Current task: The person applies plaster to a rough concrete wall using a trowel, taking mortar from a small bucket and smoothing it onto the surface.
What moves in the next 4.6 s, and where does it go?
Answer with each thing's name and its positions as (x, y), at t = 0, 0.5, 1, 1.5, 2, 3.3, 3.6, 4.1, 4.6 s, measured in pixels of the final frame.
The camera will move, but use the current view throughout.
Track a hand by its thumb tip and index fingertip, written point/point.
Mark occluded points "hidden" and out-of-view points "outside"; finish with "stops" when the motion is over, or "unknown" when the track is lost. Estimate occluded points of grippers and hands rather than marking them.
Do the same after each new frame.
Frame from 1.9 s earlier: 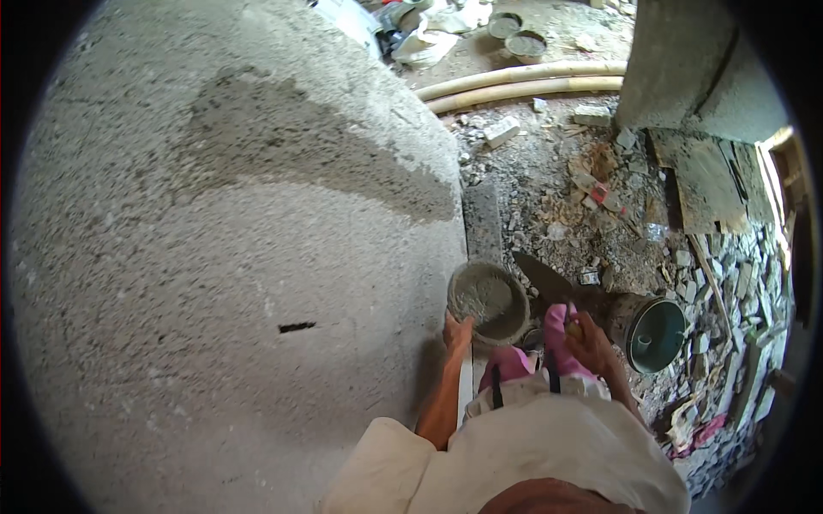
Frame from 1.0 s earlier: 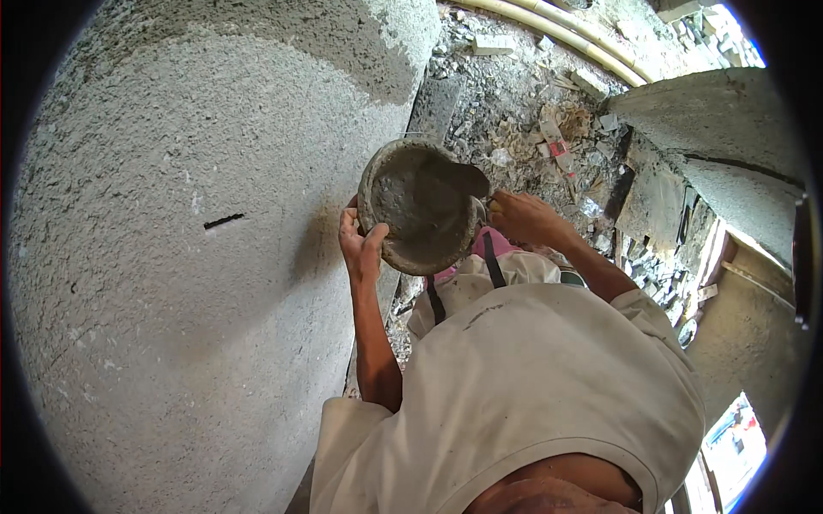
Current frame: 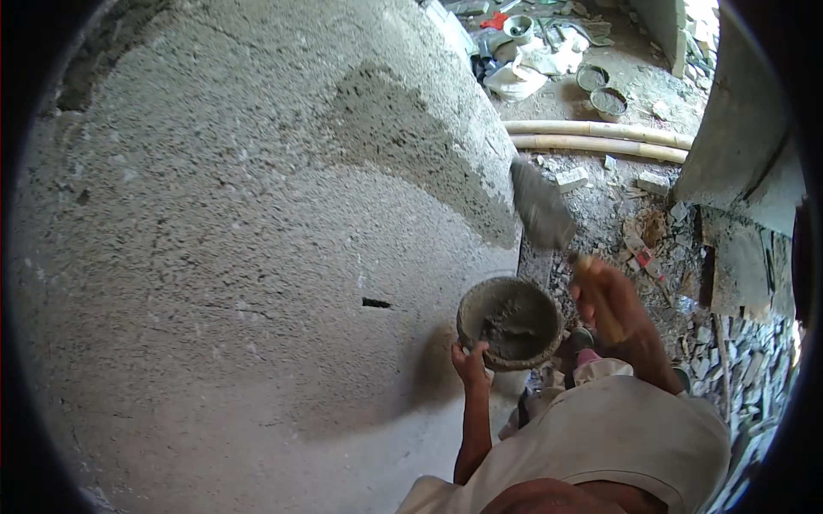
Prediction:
small mortar bucket: (509, 323) (480, 378) (480, 376) (495, 340) (502, 323) (504, 356) (502, 329) (517, 310) (478, 356)
wooden-handled steel trowel: (561, 238) (554, 17) (405, 296) (521, 342) (539, 318) (530, 331) (527, 330) (541, 323) (688, 13)
left hand: (484, 344)/(469, 335) (457, 393)/(442, 385) (452, 392)/(431, 383) (475, 358)/(461, 345) (479, 344)/(465, 336) (460, 368)/(449, 360) (483, 346)/(471, 330) (493, 324)/(479, 311) (458, 371)/(444, 363)
right hand: (597, 263)/(573, 266) (477, 75)/(511, 63) (442, 349)/(431, 317) (542, 342)/(552, 351) (569, 322)/(564, 336) (563, 354)/(563, 344) (555, 335)/(565, 344) (570, 337)/(571, 351) (661, 62)/(673, 44)

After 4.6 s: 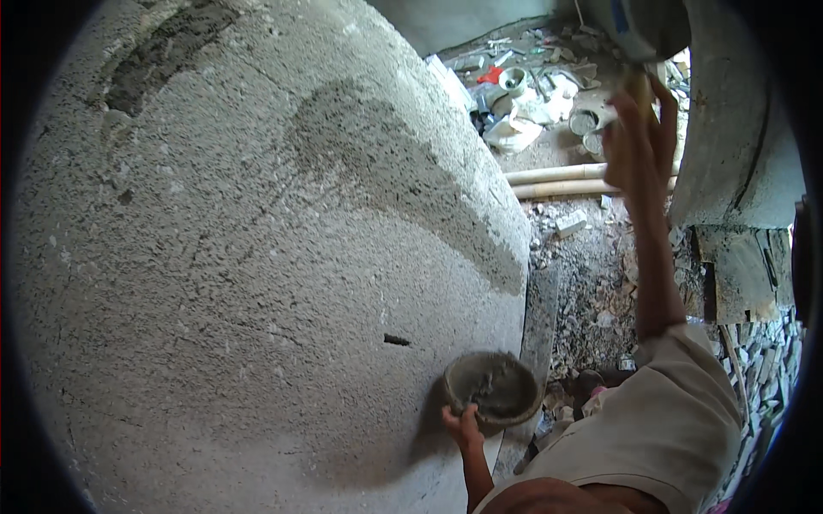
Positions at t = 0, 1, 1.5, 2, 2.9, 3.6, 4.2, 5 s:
small mortar bucket: (492, 391) (499, 391) (523, 361) (506, 356) (488, 390) (514, 358) (497, 374) (498, 408)
wooden-handled steel trowel: (646, 45) (545, 365) (548, 368) (606, 77) (432, 353) (539, 360) (567, 141) (262, 398)
left hand: (474, 406)/(459, 400) (481, 405)/(467, 401) (496, 370)/(481, 360) (486, 374)/(471, 372) (472, 418)/(450, 414) (496, 371)/(480, 359) (475, 392)/(460, 388) (465, 422)/(451, 423)
right hand: (627, 93)/(638, 75) (571, 386)/(569, 381) (571, 379)/(575, 385) (624, 149)/(608, 129) (497, 366)/(472, 354) (567, 353)/(564, 364) (613, 195)/(585, 189) (352, 448)/(303, 410)

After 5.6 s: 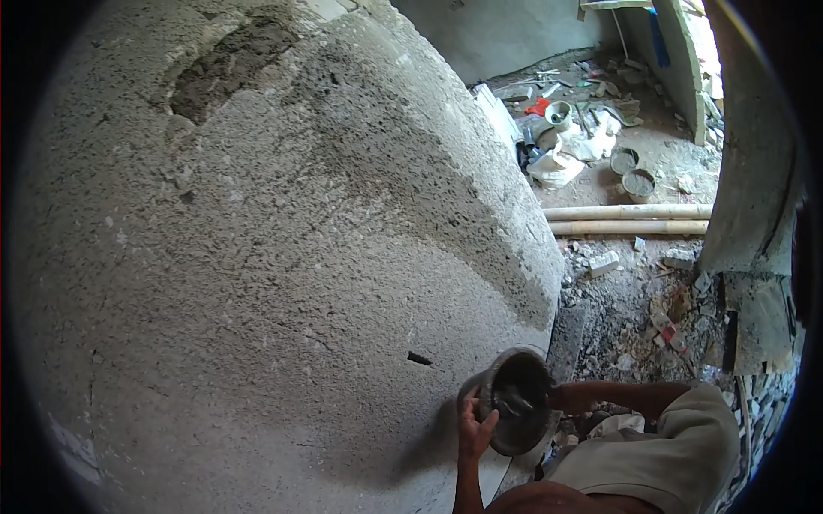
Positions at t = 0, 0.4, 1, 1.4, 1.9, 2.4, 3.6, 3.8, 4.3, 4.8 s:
small mortar bucket: (516, 401) (514, 389) (494, 419) (514, 435) (508, 407) (501, 388) (492, 413) (487, 443) (489, 437) (494, 403)
wooden-handled steel trowel: (527, 401) (537, 387) outside (263, 357) (536, 369) (520, 352) (615, 41) outside (230, 346) (505, 364)
left hand: (495, 409)/(484, 398) (488, 401)/(474, 399) (475, 440)/(458, 438) (479, 439)/(465, 437) (474, 410)/(468, 413) (470, 390)/(460, 392) (464, 423)/(453, 424) (461, 452)/(454, 456) (461, 450)/(445, 448) (465, 415)/(455, 421)
right hand: (549, 405)/(561, 413) (563, 389)/(559, 404) outside (343, 422)/(310, 378) (566, 386)/(563, 375) (544, 376)/(547, 361) (619, 117)/(614, 89) outside (304, 421)/(275, 378) (544, 379)/(532, 370)

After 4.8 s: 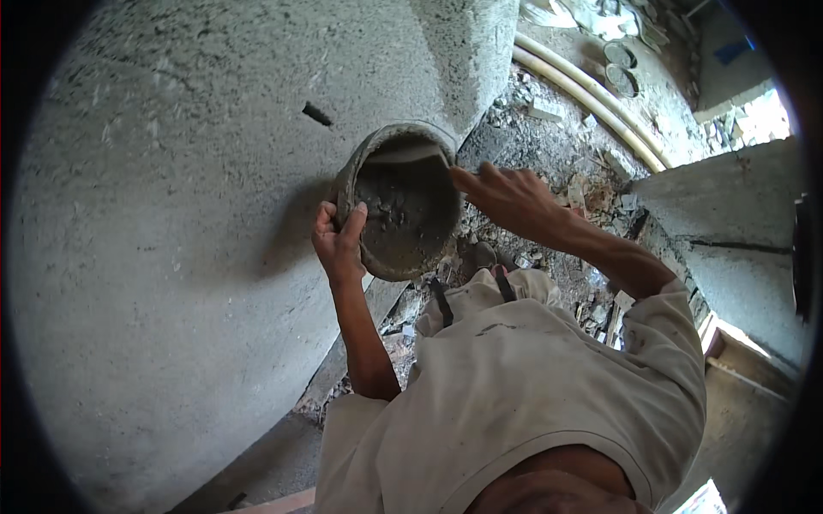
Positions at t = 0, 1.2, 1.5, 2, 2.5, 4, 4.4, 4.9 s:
small mortar bucket: (403, 200) (466, 191) (399, 178) (359, 230) (380, 221) (368, 196) (354, 224) (362, 204)
wooden-handled steel trowel: (430, 153) (481, 214) (522, 59) hidden (121, 159) hidden hidden (328, 106)
left hand: (361, 207)/(346, 212) (388, 190)/(375, 190) (351, 195)/(340, 188) (317, 253)/(317, 253) (345, 243)/(324, 239) (317, 231)/(321, 235) (320, 259)/(317, 258) (307, 245)/(293, 226)
right hand: (474, 193)/(462, 176) (503, 238)/(497, 237) (590, 121)/(553, 123) unknown

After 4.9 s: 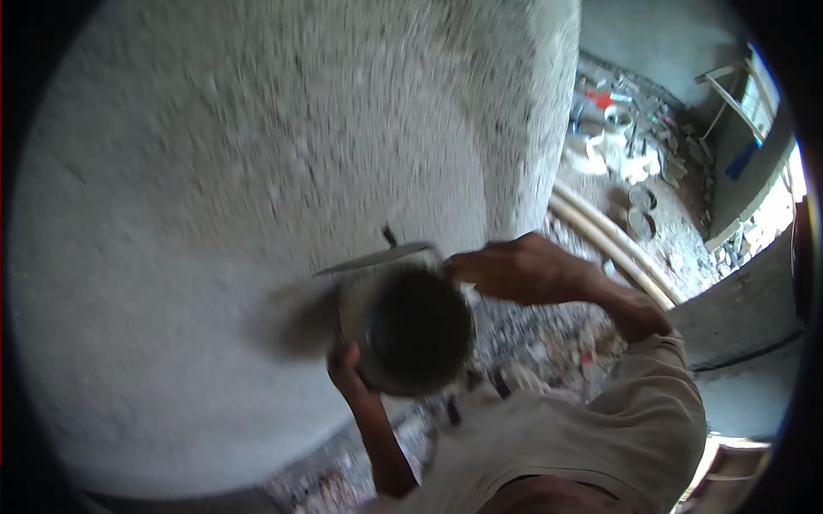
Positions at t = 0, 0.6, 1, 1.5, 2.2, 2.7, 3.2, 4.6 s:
small mortar bucket: (408, 328) (428, 294) (429, 300) (443, 293) (457, 290) (478, 321) (480, 286) (420, 310)
wooden-handled steel trowel: (418, 251) (443, 253) (446, 275) (463, 254) (480, 254) (490, 344) (489, 318) (697, 47)
left hand: (354, 349)/(343, 330) (368, 310)/(365, 296) (374, 313)/(365, 300) (391, 310)/(384, 299) (414, 299)/(402, 307) (448, 312)/(428, 319) (387, 298)/(381, 291) (370, 327)/(377, 312)
right hand: (483, 289)/(458, 262) (495, 307)/(476, 286) (496, 315)/(474, 297) (510, 307)/(491, 279) (515, 303)/(500, 275) (519, 342)/(509, 345) (516, 314)/(499, 326) (712, 112)/(682, 74)

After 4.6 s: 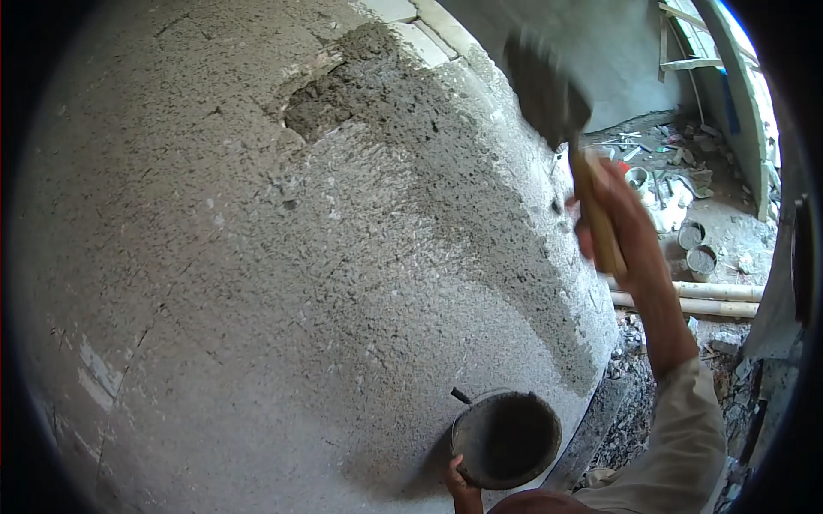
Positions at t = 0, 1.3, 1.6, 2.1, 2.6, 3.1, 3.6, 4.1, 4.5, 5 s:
small mortar bucket: (505, 439) (527, 466) (519, 438) (538, 437) (511, 449) (502, 482) (490, 453) (522, 416) (537, 412) (548, 414)
wooden-handled steel trowel: (568, 128) (546, 421) (537, 444) (547, 460) (602, 236) (457, 160) (512, 414) (548, 408) (564, 398) (552, 442)
left hand: (462, 461)/(469, 449) (463, 465)/(459, 459) (491, 447)/(481, 454) (519, 436)/(510, 442) (467, 469)/(472, 458) (482, 501)/(460, 498) (437, 477)/(435, 466) (484, 431)/(482, 422) (506, 426)/(497, 434) (518, 420)/(510, 425)
right hand: (602, 176)/(580, 159) (567, 432)/(554, 426) (562, 472)/(551, 456) (559, 461)/(552, 470) (635, 288)/(620, 262) (443, 211)/(446, 209) (564, 428)/(541, 419) (580, 437)/(565, 422) (580, 439)/(571, 422) (578, 439)/(567, 445)

